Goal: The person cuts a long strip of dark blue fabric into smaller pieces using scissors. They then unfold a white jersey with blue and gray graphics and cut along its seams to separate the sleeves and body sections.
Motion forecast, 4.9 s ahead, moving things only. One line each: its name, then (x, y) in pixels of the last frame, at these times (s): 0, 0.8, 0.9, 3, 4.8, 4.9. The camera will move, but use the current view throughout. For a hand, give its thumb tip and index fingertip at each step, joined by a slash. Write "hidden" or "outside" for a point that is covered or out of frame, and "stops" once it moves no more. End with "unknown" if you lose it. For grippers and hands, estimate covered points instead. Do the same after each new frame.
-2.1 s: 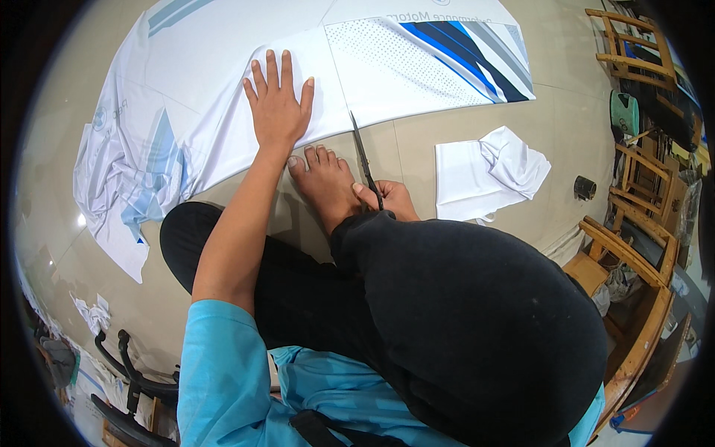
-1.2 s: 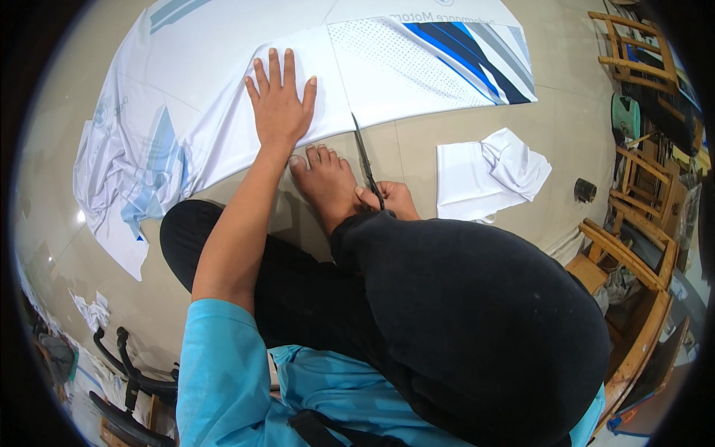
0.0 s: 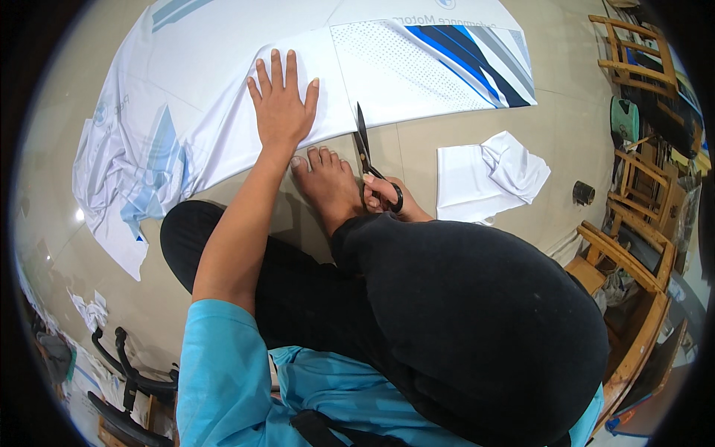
black scissors: (365, 158) (364, 154) (364, 155) (363, 144) (358, 124) (359, 123)
right hand: (364, 174)/(370, 194) (353, 175)/(365, 193) (353, 176)/(366, 194) (354, 168)/(367, 183) (350, 147)/(359, 163) (349, 145)/(359, 161)

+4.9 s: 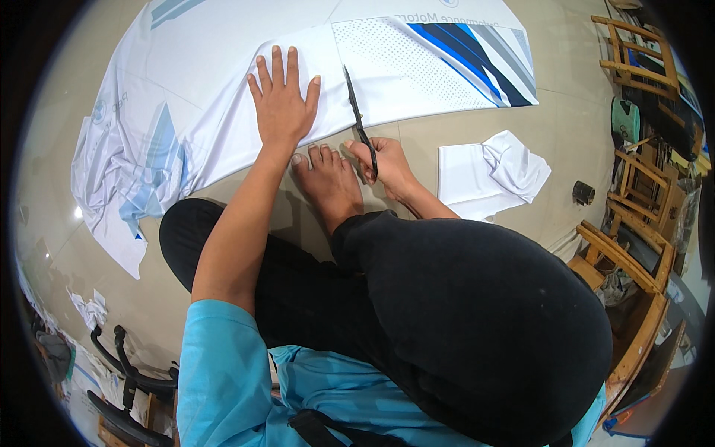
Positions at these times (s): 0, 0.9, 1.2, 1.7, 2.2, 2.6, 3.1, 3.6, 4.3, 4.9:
black scissors: (359, 121) (356, 115) (354, 108) (354, 110) (351, 102) (350, 99) (350, 98) (349, 92) (348, 81) (347, 81)
right hand: (349, 143)/(359, 159) (346, 137)/(357, 153) (342, 131)/(355, 148) (343, 134)/(355, 148) (341, 121)/(354, 139) (339, 121)/(354, 138) (339, 118)/(354, 137) (336, 113)/(353, 128) (335, 100)/(350, 117) (334, 101)/(350, 116)

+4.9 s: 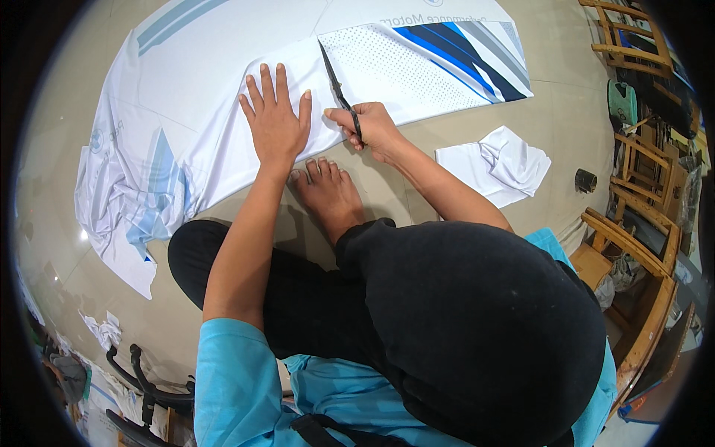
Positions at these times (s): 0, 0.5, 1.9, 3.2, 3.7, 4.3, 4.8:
black scissors: (338, 92) (337, 85) (334, 78) (479, 60) (427, 99) (369, 131) (366, 116)
white jersey with blue and gray graphics: (245, 98) hidden hidden (293, 57) (313, 59) stops
right hand: (327, 113)/(345, 127) (324, 107)/(341, 119) (323, 100)/(338, 111) (465, 74)/(493, 69) (413, 108)/(413, 126) (357, 143)/(360, 170) (353, 129)/(359, 155)

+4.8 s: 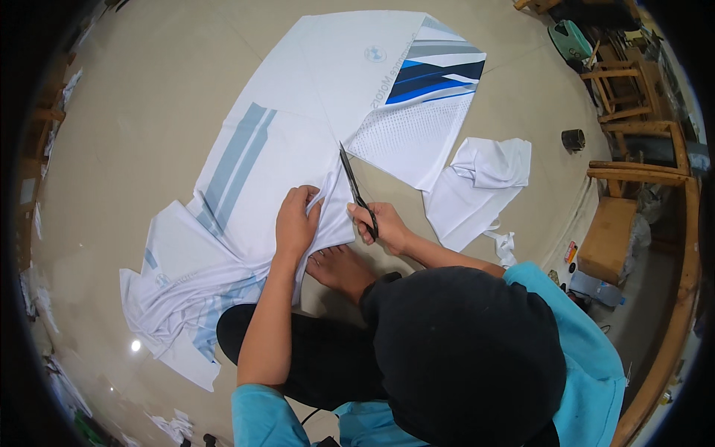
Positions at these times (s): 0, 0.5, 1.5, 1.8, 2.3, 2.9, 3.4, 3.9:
black scissors: (355, 190) (352, 183) (351, 181) (352, 182) (352, 183) (349, 173) stops
right hand: (350, 205)/(363, 223) (346, 200)/(359, 216) (345, 201)/(357, 215) (345, 202)/(359, 214) (345, 203)/(359, 214) (342, 191)/(357, 205) stops

